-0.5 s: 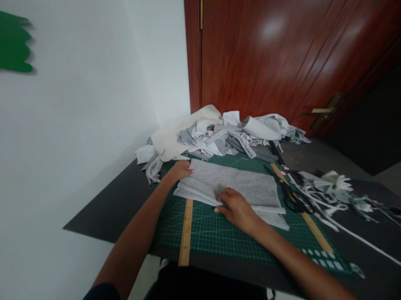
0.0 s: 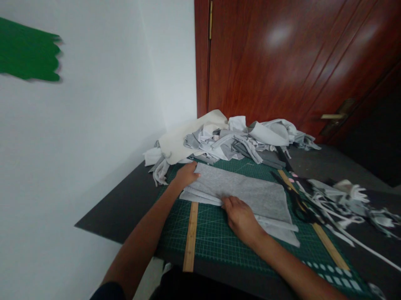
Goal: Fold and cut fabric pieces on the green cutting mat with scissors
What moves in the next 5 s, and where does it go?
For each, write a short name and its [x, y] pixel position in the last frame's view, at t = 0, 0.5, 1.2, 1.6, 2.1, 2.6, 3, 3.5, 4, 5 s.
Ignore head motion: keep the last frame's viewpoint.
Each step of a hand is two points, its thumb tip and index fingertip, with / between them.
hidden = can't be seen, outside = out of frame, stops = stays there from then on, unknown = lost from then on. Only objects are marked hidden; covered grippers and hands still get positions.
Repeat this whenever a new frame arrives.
large folded grey fabric: [241, 192] [248, 190] [247, 189] [246, 221] [247, 219] [241, 219] [242, 217] stops
left hand: [199, 175]/[198, 170] [227, 215]/[226, 200] [222, 202]/[222, 200] [211, 183]/[217, 187] [209, 181]/[216, 185] [201, 176]/[210, 176] [228, 191]/[222, 186] [216, 182]/[209, 178] [219, 183]/[216, 183] [219, 173]/[212, 177]
right hand: [230, 210]/[221, 206] [228, 203]/[226, 199] [228, 203]/[226, 203] [229, 196]/[227, 202] [247, 200]/[244, 192] [242, 190]/[240, 180] [244, 188]/[243, 179] [249, 189]/[249, 181] [251, 185]/[252, 180] [257, 183]/[259, 186]

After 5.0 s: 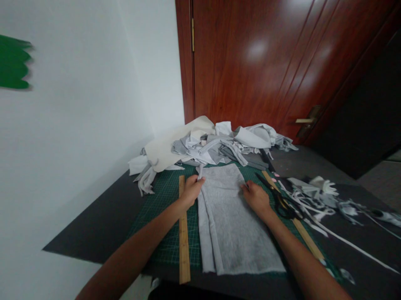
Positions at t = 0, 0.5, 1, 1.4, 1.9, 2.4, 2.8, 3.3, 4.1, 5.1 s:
large folded grey fabric: [230, 218] [230, 217] [234, 212] [240, 210] [223, 222] [218, 213] [218, 214] [218, 214] [219, 215] hidden
small white fabric piece: [147, 179] [147, 179] [147, 179] [147, 179] [147, 179] [147, 179] [147, 179] [150, 178] [154, 193] [179, 176]
left hand: [206, 178]/[200, 183] [210, 180]/[204, 181] [204, 177]/[197, 170] [217, 199]/[217, 187] [221, 200]/[220, 194] [174, 162]/[171, 157] [136, 172]/[132, 173] [141, 164]/[140, 162] [164, 184]/[157, 180] [168, 157]/[172, 157]
right hand: [243, 185]/[245, 188] [241, 181]/[242, 182] [244, 179]/[245, 179] [248, 177]/[249, 170] [217, 210]/[220, 183] [223, 205]/[215, 199] [223, 206]/[215, 203] [224, 208]/[215, 203] [223, 207]/[217, 206] unknown

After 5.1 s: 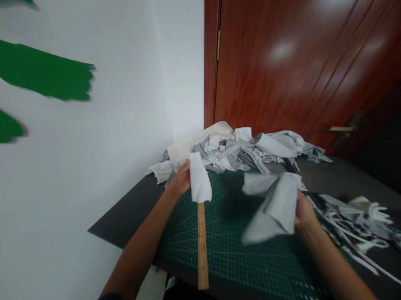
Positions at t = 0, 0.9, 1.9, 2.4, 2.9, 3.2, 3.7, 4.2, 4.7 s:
small white fabric piece: [200, 178] [242, 205] [249, 213] [247, 203] [245, 203] [242, 204] [245, 212] stops
left hand: [191, 159]/[195, 160] [231, 196]/[231, 191] [236, 214]/[248, 210] [237, 208]/[242, 211] [239, 201]/[240, 200] [246, 215]/[243, 195] [249, 225]/[243, 198] [248, 226]/[241, 195] [248, 233]/[243, 198]

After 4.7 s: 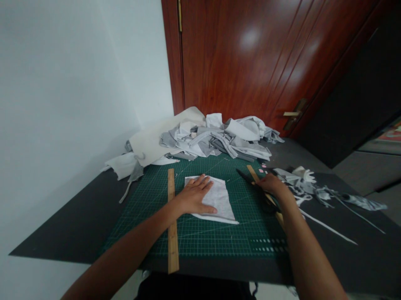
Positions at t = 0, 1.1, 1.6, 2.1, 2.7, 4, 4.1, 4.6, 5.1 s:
small white fabric piece: [215, 197] [216, 198] [214, 196] [213, 194] hidden hidden [207, 192] [204, 191] [205, 195]
wooden ruler: [273, 203] [273, 203] [273, 203] [273, 203] [251, 200] [216, 188] [216, 187] [218, 210] [213, 220]
black scissors: [261, 191] [253, 189] [279, 184] [289, 203] stops
right hand: [255, 182]/[260, 185] [240, 181]/[243, 178] [273, 175]/[276, 176] [253, 179]/[258, 177] [239, 188]/[241, 189] [223, 189]/[224, 188] [224, 190]/[224, 189] [206, 207]/[202, 210] [204, 220]/[200, 223]

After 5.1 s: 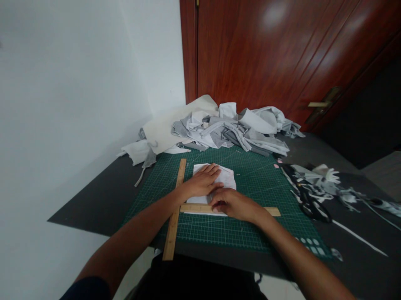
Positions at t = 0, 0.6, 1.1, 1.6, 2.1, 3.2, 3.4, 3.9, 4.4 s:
small white fabric piece: [215, 185] [209, 189] [208, 193] [207, 189] [212, 187] [211, 194] [210, 196] [216, 199] [216, 201]
wooden ruler: [175, 212] [175, 212] [175, 208] [169, 206] [177, 202] [179, 191] [200, 170] [175, 180] [182, 172]
wooden ruler: [227, 210] [227, 213] [241, 213] stops
left hand: [223, 185]/[222, 172] [214, 173]/[215, 169] [193, 172]/[181, 167] [192, 171]/[186, 170] [199, 178]/[191, 175] [195, 182]/[193, 174] [196, 176]/[196, 174] [195, 168]/[197, 170] [204, 170]/[208, 172]
right hand: [215, 209]/[210, 212] [209, 211]/[208, 212] [217, 189]/[214, 191] [213, 190]/[218, 184] [221, 185]/[227, 179] [211, 196]/[211, 183] [210, 198]/[209, 188] [220, 182]/[218, 173] [219, 183]/[216, 170]

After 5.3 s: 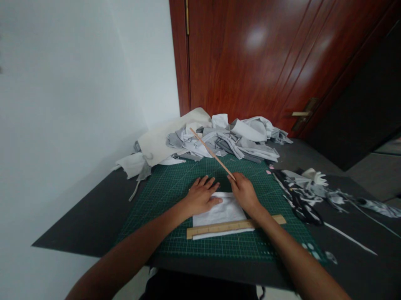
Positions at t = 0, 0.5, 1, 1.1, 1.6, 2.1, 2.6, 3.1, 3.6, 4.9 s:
small white fabric piece: [221, 212] [215, 210] [216, 206] [216, 207] [220, 203] [217, 199] stops
wooden ruler: [216, 158] [195, 194] [250, 162] [247, 157] [200, 190] [215, 184] [216, 185] [220, 186] [219, 185] [219, 183]
wooden ruler: [236, 225] [236, 225] [236, 225] [236, 225] [236, 225] [236, 225] [236, 225] [228, 217] [226, 219] [226, 222]
left hand: [221, 199]/[218, 184] [209, 190]/[207, 178] [210, 189]/[211, 179] [214, 193]/[212, 188] [212, 207]/[219, 191] [197, 205]/[195, 175] [203, 178]/[192, 177] [217, 203]/[220, 191] [214, 194]/[218, 188] [216, 194]/[221, 188]
right hand: [230, 177]/[228, 181] [222, 197]/[210, 188] [265, 179]/[261, 180] [257, 174]/[253, 175] [220, 199]/[226, 201] [227, 194]/[231, 194] [232, 190]/[227, 187] [218, 204]/[221, 209] [214, 219]/[216, 219] [221, 225]/[217, 223]

